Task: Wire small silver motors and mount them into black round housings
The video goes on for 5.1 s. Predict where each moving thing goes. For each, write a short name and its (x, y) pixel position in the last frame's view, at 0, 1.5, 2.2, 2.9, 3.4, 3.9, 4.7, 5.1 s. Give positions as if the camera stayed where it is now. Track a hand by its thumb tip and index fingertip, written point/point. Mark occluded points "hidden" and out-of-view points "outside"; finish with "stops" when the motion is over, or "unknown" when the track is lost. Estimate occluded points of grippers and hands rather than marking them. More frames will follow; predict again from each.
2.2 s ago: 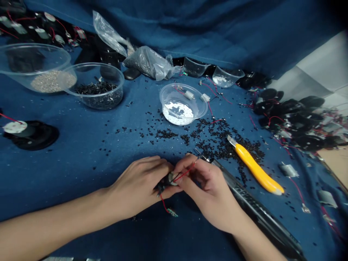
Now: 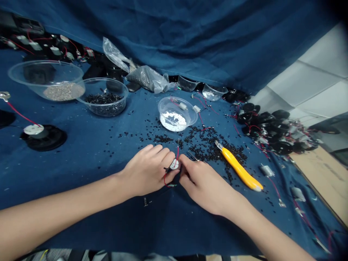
small silver motor with red and black wires: (174, 165) (171, 169) (168, 175) (171, 175) (173, 173) (170, 174) (171, 176) (172, 178)
left hand: (175, 168)/(168, 169) (176, 175)/(172, 182) (175, 178)/(166, 180) (174, 184)/(167, 177) (165, 179)/(163, 173) stops
right hand: (183, 174)/(182, 175) (174, 180)/(171, 184) (172, 183)/(169, 187) (179, 180)/(178, 182) (175, 180)/(180, 181) (172, 179)/(178, 181) (175, 179)/(178, 179) (176, 179)/(180, 182)

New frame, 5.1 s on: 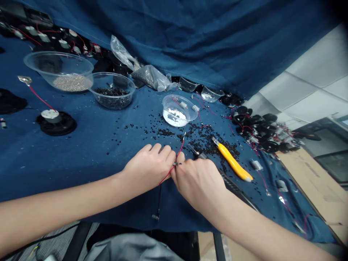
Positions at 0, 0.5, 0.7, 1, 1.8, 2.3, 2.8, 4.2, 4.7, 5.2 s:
small silver motor with red and black wires: (175, 165) (174, 162) (176, 164) (171, 161) (172, 159) (173, 163) (173, 163) (171, 158) (175, 155) (204, 159)
left hand: (169, 164)/(167, 161) (171, 167)/(169, 158) (170, 168)/(168, 160) (168, 166)/(166, 158) (168, 166)/(164, 157) (167, 163)/(165, 159) (167, 166)/(165, 160) (168, 163)/(165, 158) (176, 168)/(170, 157) (199, 171)/(205, 154)
right hand: (179, 165)/(182, 168) (174, 167)/(180, 169) (175, 168)/(181, 169) (173, 165)/(178, 166) (171, 165)/(177, 165) (172, 165)/(180, 169) (173, 166)/(179, 168) (171, 164)/(176, 165) (171, 159)/(175, 168) (213, 150)/(191, 167)

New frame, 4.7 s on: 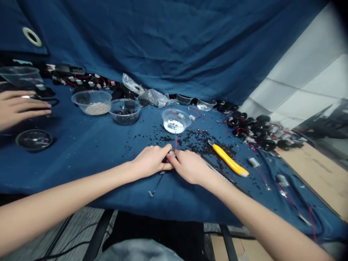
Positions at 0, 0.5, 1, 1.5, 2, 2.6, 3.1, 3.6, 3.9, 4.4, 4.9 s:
small silver motor with red and black wires: (172, 154) (187, 149) (185, 145) (175, 154) (174, 154) (170, 153) (170, 148) (170, 152) (171, 152) (186, 142) (196, 146)
left hand: (173, 164)/(169, 156) (184, 157)/(186, 145) (176, 149)/(178, 149) (170, 159)/(174, 150) (171, 157)/(172, 152) (169, 159)/(168, 153) (169, 157)/(167, 152) (171, 157)/(166, 156) (170, 157)/(166, 154) (179, 152)/(178, 146) (187, 152)/(190, 153)
right hand: (168, 156)/(173, 164) (191, 142)/(180, 157) (191, 142)/(182, 151) (175, 156)/(178, 157) (173, 158)/(178, 157) (171, 160)/(174, 157) (170, 159)/(173, 155) (170, 158)/(173, 154) (169, 157)/(172, 154) (185, 138)/(185, 150) (203, 141)/(196, 156)

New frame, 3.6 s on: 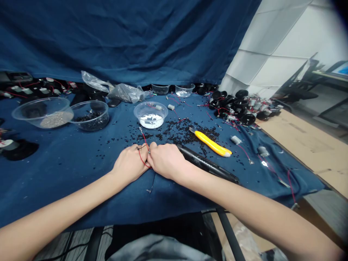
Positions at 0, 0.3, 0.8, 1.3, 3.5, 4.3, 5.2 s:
small silver motor with red and black wires: (149, 151) (150, 151) (159, 138) (166, 142) (138, 141) (147, 151) (150, 157)
black round housing: hidden hidden hidden hidden (197, 93) (160, 142) (155, 145)
left hand: (150, 157)/(146, 156) (150, 157)/(145, 154) (153, 152)/(151, 144) (157, 150)/(160, 152) (138, 129)/(154, 139) (147, 158)/(146, 148) (148, 161)/(148, 158)
right hand: (149, 158)/(153, 153) (147, 158)/(152, 153) (156, 134)/(160, 147) (169, 135)/(168, 153) (192, 88)/(185, 92) (165, 127)/(152, 137) (163, 137)/(148, 142)

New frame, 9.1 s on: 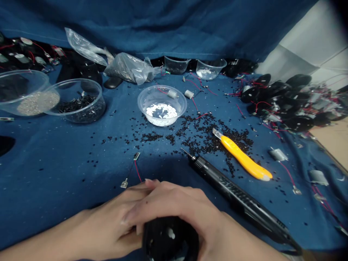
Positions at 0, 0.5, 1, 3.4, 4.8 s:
black round housing: (170, 239) (171, 236) (171, 234) hidden (142, 179)

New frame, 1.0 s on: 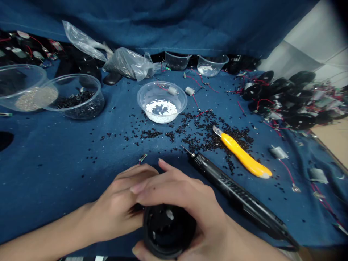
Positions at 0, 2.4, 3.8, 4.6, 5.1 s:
black round housing: (169, 229) hidden (140, 176) (143, 175) (144, 178)
right hand: (135, 251)/(137, 208) (193, 162)/(180, 137) (185, 144)/(180, 147) (186, 141)/(181, 144) (188, 141)/(183, 143)

